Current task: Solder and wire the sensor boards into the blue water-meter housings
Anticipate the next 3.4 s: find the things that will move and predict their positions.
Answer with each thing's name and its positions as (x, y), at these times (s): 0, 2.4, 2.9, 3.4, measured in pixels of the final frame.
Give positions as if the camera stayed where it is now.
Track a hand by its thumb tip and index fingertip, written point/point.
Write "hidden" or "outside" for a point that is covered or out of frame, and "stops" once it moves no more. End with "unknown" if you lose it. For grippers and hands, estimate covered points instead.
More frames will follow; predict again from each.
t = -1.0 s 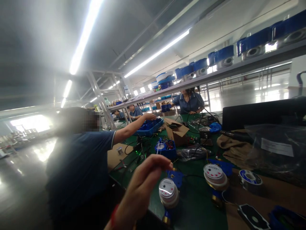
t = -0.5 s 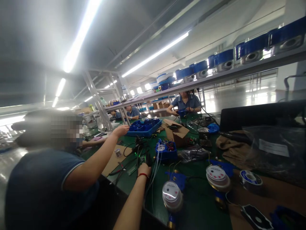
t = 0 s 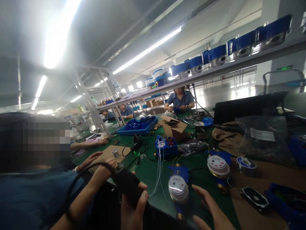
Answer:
black corded electric screwdriver: (129, 185) hidden hidden (168, 187)

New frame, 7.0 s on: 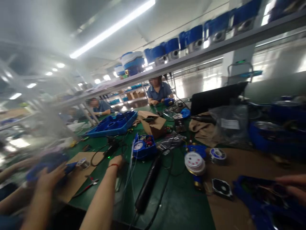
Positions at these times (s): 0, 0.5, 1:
black and white wired module: (222, 188) (221, 187) (223, 212)

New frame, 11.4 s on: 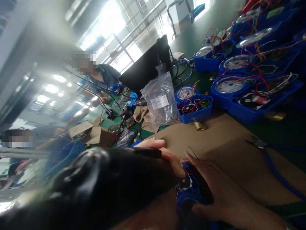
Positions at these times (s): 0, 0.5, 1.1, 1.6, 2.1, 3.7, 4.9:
black corded electric screwdriver: (96, 188) (53, 207) outside (132, 169) hidden (94, 221) (94, 221)
open blue water-meter housing: (192, 195) (184, 202) (185, 209) (189, 209) (193, 216) outside outside
black and white wired module: (185, 181) (185, 181) (185, 181) (185, 181) (185, 181) (185, 181) (186, 173)
left hand: (146, 159)/(169, 188) outside/(102, 167) unknown
right hand: (191, 211)/(186, 156) (188, 203)/(184, 157) (187, 207)/(184, 159) (188, 209)/(185, 159) (189, 217)/(186, 160) (155, 215)/(162, 203) (177, 227)/(176, 163)

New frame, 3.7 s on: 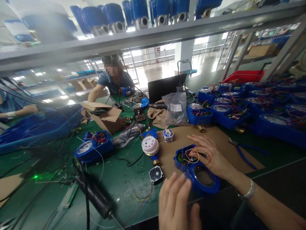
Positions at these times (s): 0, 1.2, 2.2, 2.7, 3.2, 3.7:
open blue water-meter housing: (197, 169) (208, 165) (223, 172) (229, 176) (221, 180) (214, 183)
black and white wired module: (191, 155) (198, 151) (192, 133) (189, 135) stops
left hand: (185, 206)/(185, 187) (198, 153)/(202, 156) (197, 131)/(198, 132) (215, 164)/(215, 162) (210, 157)/(211, 165) (194, 147)/(199, 156)
right hand: (191, 155)/(190, 156) (205, 160)/(202, 131) (228, 169)/(213, 146) (217, 170)/(215, 143) unknown

